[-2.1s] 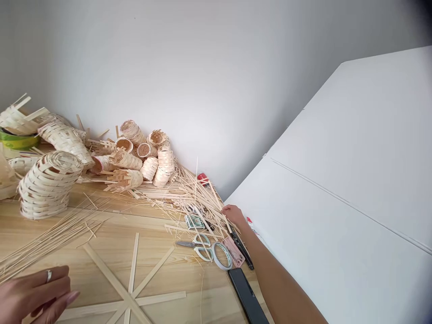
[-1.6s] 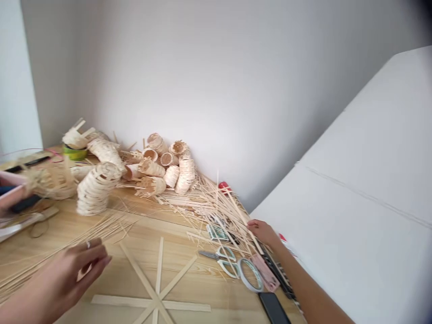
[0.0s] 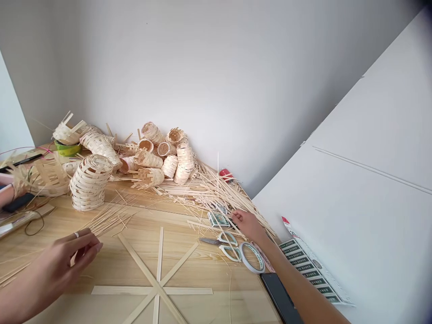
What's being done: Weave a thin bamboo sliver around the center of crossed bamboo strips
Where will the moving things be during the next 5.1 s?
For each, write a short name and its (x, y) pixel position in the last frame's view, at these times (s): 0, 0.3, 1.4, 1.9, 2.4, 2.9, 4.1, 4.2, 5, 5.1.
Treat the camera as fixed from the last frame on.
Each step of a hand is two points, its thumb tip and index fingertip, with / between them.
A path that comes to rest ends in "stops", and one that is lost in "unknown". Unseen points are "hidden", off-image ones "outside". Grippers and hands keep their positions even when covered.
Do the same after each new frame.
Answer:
thin bamboo sliver: (223, 209) (212, 214) (217, 211) (207, 226) (196, 227) (222, 224) (190, 248) (191, 249) (179, 261) (180, 263)
left hand: (101, 248)/(92, 261) (102, 250)/(93, 263) (95, 242)/(96, 241) (83, 236)/(81, 247) (80, 231)/(77, 240) (81, 228)/(81, 225) (156, 256)/(151, 261) (157, 255)/(154, 260) (152, 262)/(153, 264) (152, 263)/(153, 265)
right hand: (228, 215)/(231, 218) (215, 224)/(219, 227) (221, 218)/(224, 223) (219, 227)/(219, 230) (210, 242)/(208, 241) (229, 237)/(227, 233) (224, 240)/(222, 248) (223, 243)/(219, 250) (205, 262)/(201, 271) (205, 262)/(201, 271)

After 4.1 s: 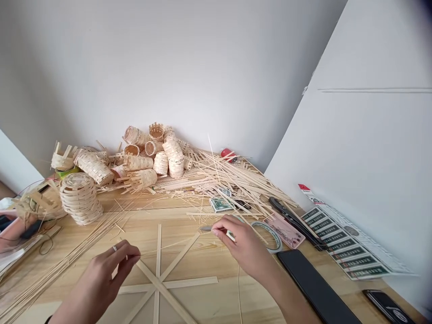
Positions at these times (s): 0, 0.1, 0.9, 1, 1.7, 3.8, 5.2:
thin bamboo sliver: (179, 243) (180, 243) (170, 258) (171, 259) (168, 258) hidden hidden
left hand: (138, 258)/(137, 263) (142, 256)/(142, 261) (142, 263)/(145, 264) (143, 264)/(145, 265) (137, 270)/(138, 265) unknown
right hand: (214, 227)/(214, 237) (217, 231)/(214, 239) (197, 254)/(193, 264) (197, 254)/(193, 264) (291, 257)/(298, 242) (323, 292)/(325, 277) (307, 282)/(318, 263)

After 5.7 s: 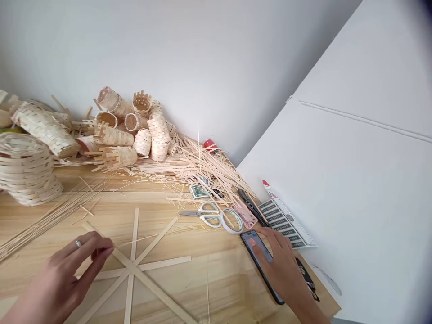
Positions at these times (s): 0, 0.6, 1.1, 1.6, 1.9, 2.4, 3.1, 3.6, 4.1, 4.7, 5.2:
thin bamboo sliver: (140, 239) (136, 241) (166, 232) (151, 231) (135, 242) (158, 227) (152, 218) (145, 214) (134, 210) (136, 208) (125, 212)
left hand: (109, 255)/(109, 250) (108, 248)/(110, 257) (118, 268)/(125, 277) (114, 255)/(125, 243) (107, 246)/(110, 258) (123, 280)/(124, 288) (127, 284)/(117, 296) (121, 284)/(121, 293) stops
right hand: (254, 240)/(254, 231) (161, 235)/(152, 237) (186, 223)/(185, 231) (173, 227)/(172, 235) (154, 240)/(154, 247) (175, 222)/(175, 227) (166, 213)/(166, 218) (161, 210)/(160, 213) (149, 208)/(145, 213) (150, 208)/(147, 211) (139, 211)/(135, 213)

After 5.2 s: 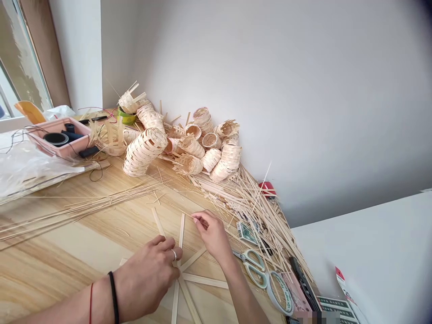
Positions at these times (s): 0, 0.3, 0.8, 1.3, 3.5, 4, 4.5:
thin bamboo sliver: (184, 212) (179, 209) (183, 201) (184, 226) hidden hidden hidden
right hand: (196, 218)/(190, 218) (188, 214)/(184, 215) (187, 208)/(187, 209) (186, 232)/(187, 233) unknown

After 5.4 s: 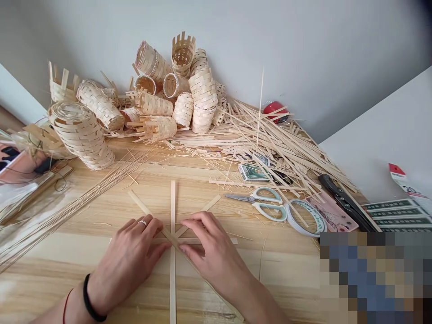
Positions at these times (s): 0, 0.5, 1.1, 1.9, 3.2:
left hand: (162, 240)/(161, 235) (162, 238)/(162, 229) (164, 238)/(162, 233) (165, 236)/(171, 235) (165, 239)/(164, 227)

